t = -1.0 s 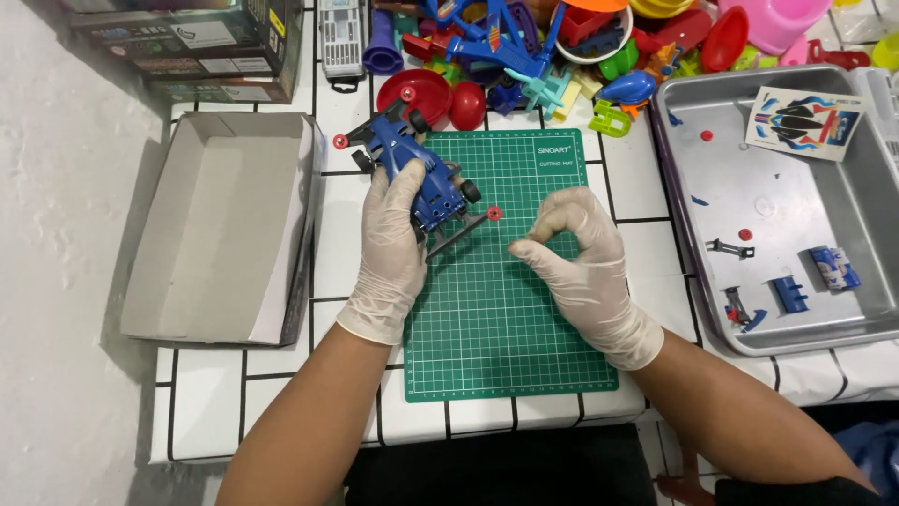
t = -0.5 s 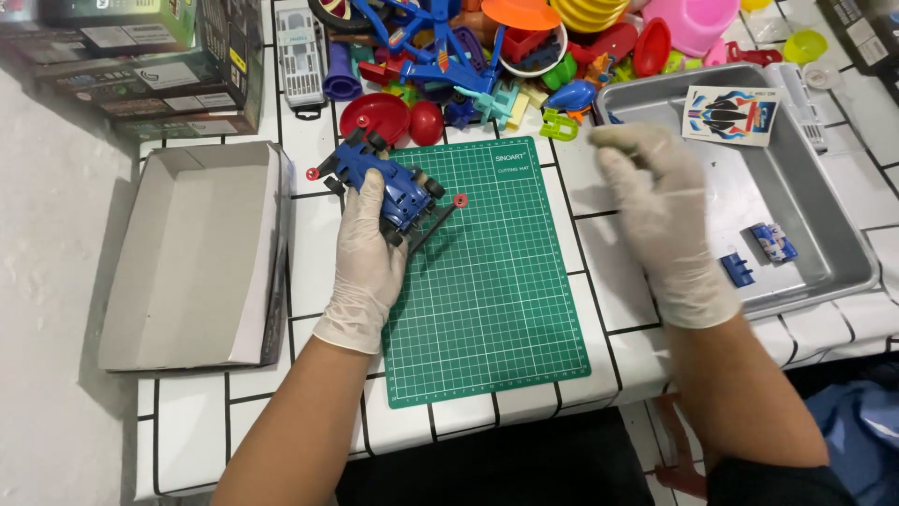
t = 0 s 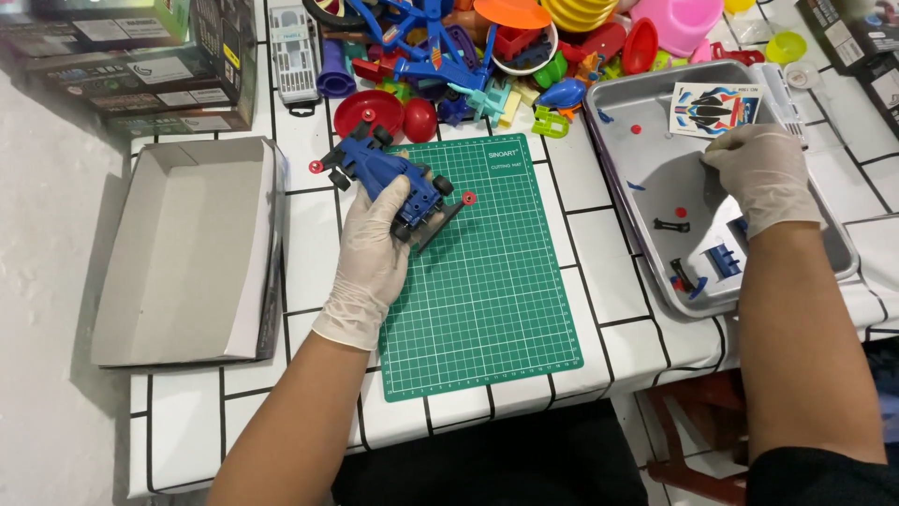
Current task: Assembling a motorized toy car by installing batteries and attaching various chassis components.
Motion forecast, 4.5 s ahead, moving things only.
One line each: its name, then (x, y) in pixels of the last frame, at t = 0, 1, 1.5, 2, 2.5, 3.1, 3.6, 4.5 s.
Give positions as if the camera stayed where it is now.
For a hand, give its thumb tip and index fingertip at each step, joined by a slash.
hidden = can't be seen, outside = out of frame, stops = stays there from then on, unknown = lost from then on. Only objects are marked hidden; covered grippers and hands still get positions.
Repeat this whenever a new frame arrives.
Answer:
small metal screw: hidden hidden (513, 196) (489, 211) stops
left hand: (402, 180)/(402, 159) (414, 183)/(410, 155) (432, 189)/(418, 167) (436, 191)/(420, 168) (438, 192)/(416, 171) (436, 197)/(415, 153) stops
right hand: (710, 158)/(707, 159) (574, 161)/(580, 150) (513, 196)/(510, 187) (493, 216)/(493, 207) (483, 224)/(483, 211) stops

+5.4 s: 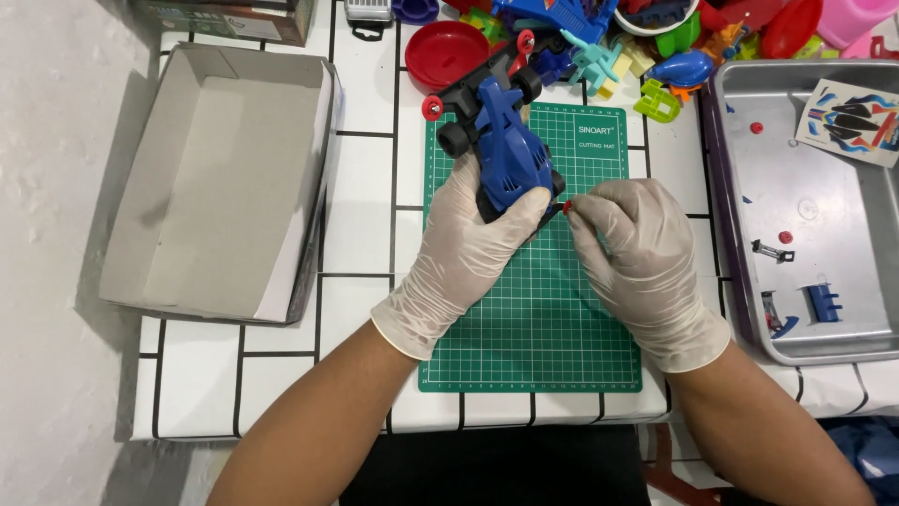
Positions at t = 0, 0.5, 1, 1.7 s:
left hand: (543, 189)/(521, 115) (536, 181)/(516, 112) (540, 186)/(522, 126) (548, 195)/(527, 141)

